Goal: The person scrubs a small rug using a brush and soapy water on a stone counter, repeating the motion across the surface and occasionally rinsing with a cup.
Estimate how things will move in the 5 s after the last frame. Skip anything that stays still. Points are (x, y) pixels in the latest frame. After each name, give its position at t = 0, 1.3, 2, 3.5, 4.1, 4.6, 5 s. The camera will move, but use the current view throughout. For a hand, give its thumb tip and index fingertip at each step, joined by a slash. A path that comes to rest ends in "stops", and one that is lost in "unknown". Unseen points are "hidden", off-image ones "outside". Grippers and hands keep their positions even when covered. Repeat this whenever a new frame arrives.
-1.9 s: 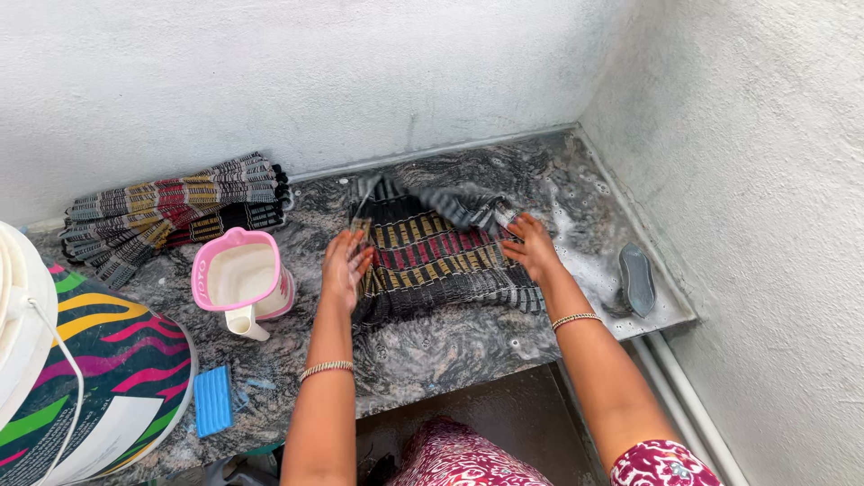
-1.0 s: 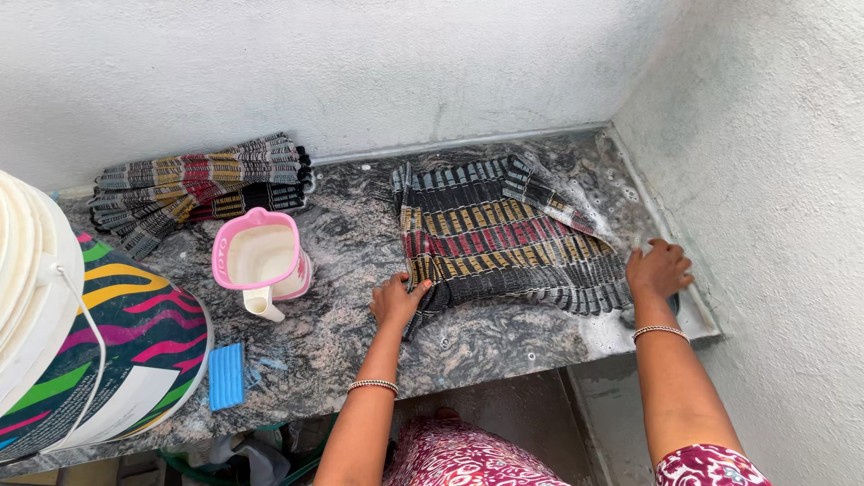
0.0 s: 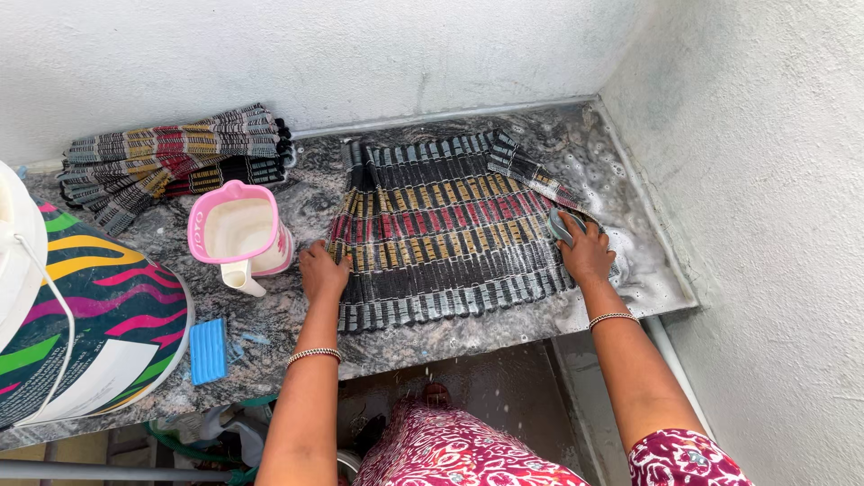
grey scrub brush: (566, 228) (454, 242) (438, 239) (387, 225) (435, 224) (371, 235) (443, 202)
pink-rimmed plastic mug: (239, 231) (239, 231) (239, 231) (200, 235) (190, 227) stops
left hand: (347, 256)/(317, 240) (400, 248)/(383, 224) (387, 251)/(377, 223) (194, 268)/(201, 271) (321, 276)/(304, 252) (316, 274)/(305, 250) (311, 276)/(300, 253)
right hand: (558, 244)/(561, 212) (505, 192)/(509, 177) (433, 260)/(432, 226) (387, 246)/(379, 210) (427, 239)/(431, 212) (365, 251)/(369, 215) (434, 213)/(444, 190)

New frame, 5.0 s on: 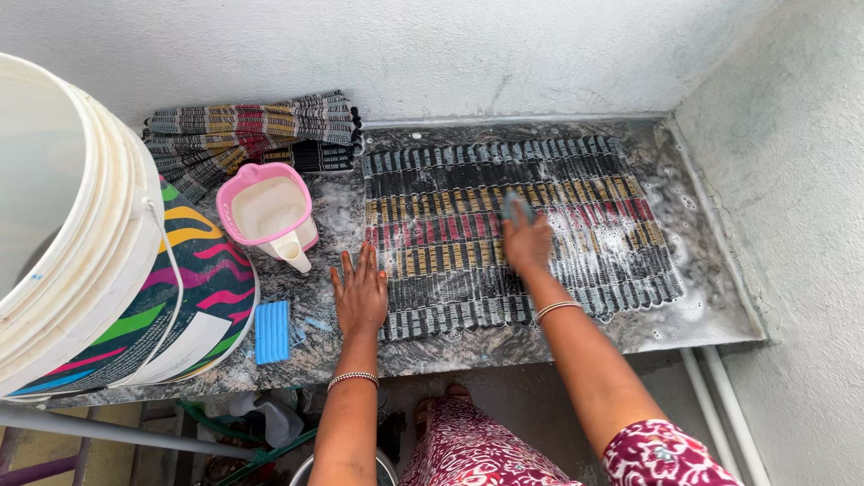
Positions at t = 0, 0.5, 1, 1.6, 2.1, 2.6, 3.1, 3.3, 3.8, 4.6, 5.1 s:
grey scrub brush: (518, 212) (400, 273) (633, 273) (406, 261) (626, 217) (410, 205) (578, 166) (439, 158) (544, 149) (443, 149) (514, 161)
left hand: (382, 272)/(371, 248) (380, 272)/(370, 246) (382, 272)/(371, 248) (380, 273)/(369, 249) (378, 264)/(369, 254) (387, 215)/(378, 195) stops
right hand: (507, 222)/(518, 199) (394, 299)/(396, 264) (615, 283)/(632, 262) (404, 283)/(398, 251) (609, 219)/(631, 206) (409, 229)/(402, 203) (560, 172)/(581, 159) (428, 174)/(441, 149) (534, 158)/(548, 142) (440, 167)/(448, 145) (498, 179)/(518, 155)

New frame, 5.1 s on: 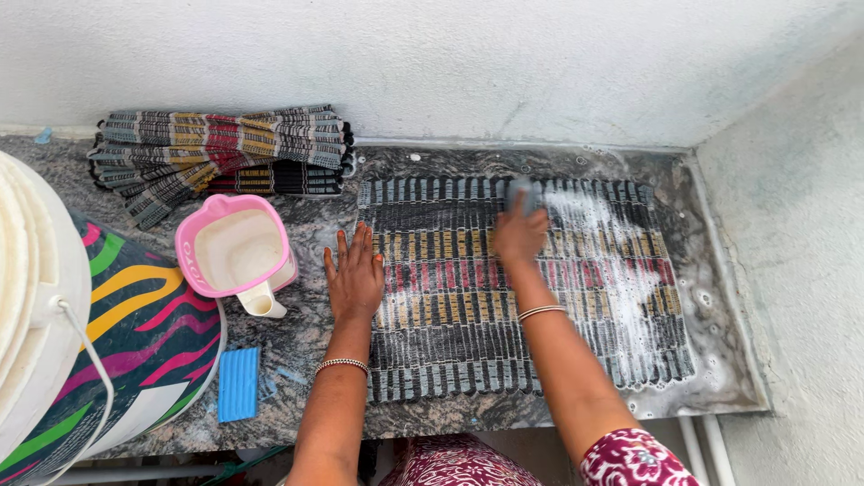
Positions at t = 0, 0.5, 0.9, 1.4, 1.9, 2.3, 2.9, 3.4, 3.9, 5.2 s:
grey scrub brush: (522, 198) (506, 252) (636, 296) (558, 350) (652, 333) (547, 315) (560, 294) (630, 304) (509, 277) (547, 239)
left hand: (377, 256)/(367, 230) (378, 254)/(367, 228) (388, 258)/(371, 230) (488, 306)/(481, 274) (484, 307)/(478, 275) (454, 313)/(450, 280) (455, 312)/(450, 280) (450, 313)/(446, 281) (451, 313)/(449, 281) (443, 313)/(441, 281)
right hand: (502, 216)/(527, 191) (494, 276)/(503, 244) (616, 302)/(642, 287) (547, 376)/(550, 344) (630, 337)/(659, 324) (537, 341)/(541, 314) (538, 316)/(556, 293) (612, 316)/(629, 294) (489, 304)/(500, 272) (539, 260)/(545, 238)

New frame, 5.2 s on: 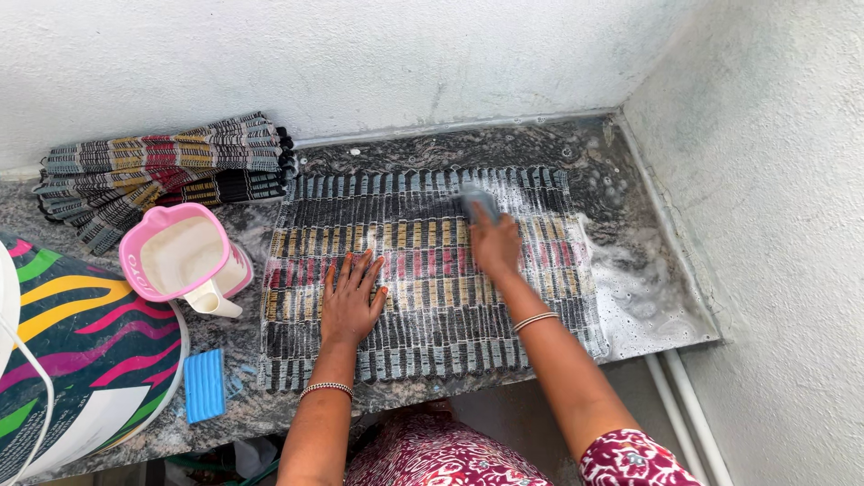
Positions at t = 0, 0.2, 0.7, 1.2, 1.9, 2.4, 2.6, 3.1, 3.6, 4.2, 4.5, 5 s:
striped woven rug: (425, 266) (425, 266) (425, 266) (425, 266) (425, 266) (425, 266) (425, 266) (425, 266) (425, 266) (425, 266) (425, 266) (430, 241)
grey scrub brush: (481, 207) (587, 212) (373, 218) (572, 185) (406, 197) (555, 201) (442, 240) (543, 275) (561, 243) (497, 282) (578, 281) (566, 246)
left hand: (385, 289)/(381, 260) (386, 288)/(382, 258) (384, 288)/(378, 261) (382, 288)/(380, 258) (382, 287)/(379, 258) (382, 284)/(379, 254) (384, 281)/(379, 251) (384, 282)/(378, 253) (365, 325)/(353, 294) (355, 327)/(340, 297) (355, 323)/(340, 291) (359, 300)/(343, 271)
right hand: (475, 228)/(480, 206) (575, 217)/(593, 199) (371, 246)/(365, 217) (555, 192)/(571, 172) (406, 225)/(407, 204) (532, 212)/(551, 192) (430, 271)/(437, 238) (527, 296)/(542, 270) (547, 264)/(565, 237) (488, 303)/(490, 272) (559, 298)/(574, 274) (550, 263)/(566, 236)

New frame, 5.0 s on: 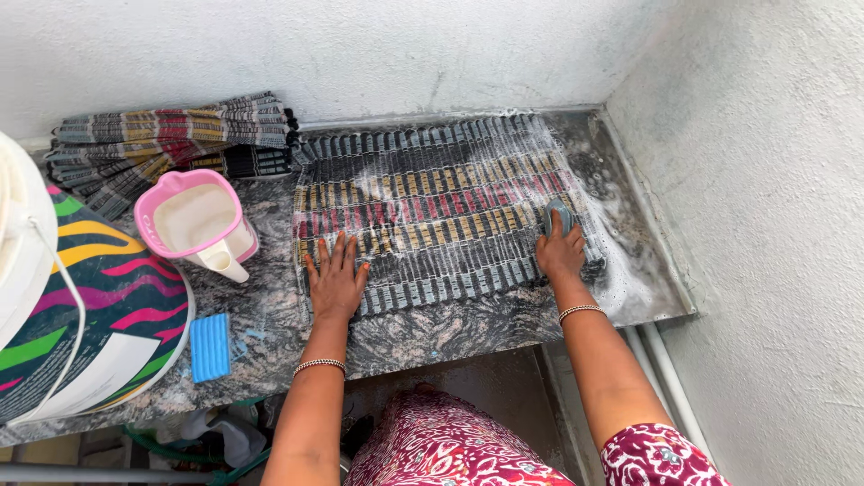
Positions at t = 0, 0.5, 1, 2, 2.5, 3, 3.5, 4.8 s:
grey scrub brush: (559, 221) (405, 245) (528, 235) (567, 246) (346, 290) (557, 222) (327, 260) (297, 161)
left hand: (367, 265)/(352, 239) (342, 288)/(328, 261) (342, 293)/(330, 265) (345, 294)/(332, 268) (319, 288)/(307, 265) (325, 292)/(314, 268) (312, 291)/(298, 268) (308, 284)/(302, 258)
right hand: (544, 238)/(558, 212) (392, 273)/(400, 241) (512, 248)/(531, 225) (546, 258)/(568, 237) (354, 316)/(339, 286) (535, 226)/(557, 208) (330, 283)/(318, 260) (301, 184)/(285, 161)

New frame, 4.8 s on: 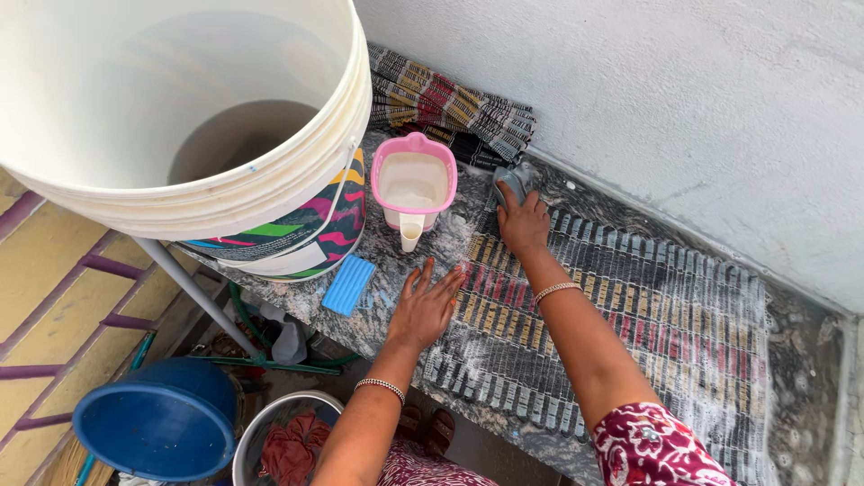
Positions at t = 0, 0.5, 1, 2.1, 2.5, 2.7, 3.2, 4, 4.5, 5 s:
grey scrub brush: (510, 188) (515, 195) (634, 242) (630, 298) (493, 303) (620, 343) (475, 326) (567, 315) (569, 304) (690, 381)
pink-rimmed plastic mug: (413, 181) (413, 181) (413, 181) (413, 181) (413, 181) (413, 181) (413, 181) (474, 236) (508, 232) (432, 189)
left hand: (451, 301)/(461, 274) (450, 301)/(461, 273) (452, 300)/(461, 275) (451, 307)/(461, 279) (459, 314)/(459, 280) (458, 316)/(458, 283) (441, 308)/(452, 282) (484, 249)/(464, 244) (496, 224)/(483, 228) (451, 291)/(437, 276)
right hand: (499, 209)/(501, 182) (507, 209)/(511, 185) (619, 244)/(638, 225) (603, 300)/(636, 294) (480, 326)/(492, 296) (601, 352)/(626, 337) (459, 352)/(467, 316) (557, 320)/(583, 303) (553, 318)/(573, 297) (659, 377)/(697, 373)

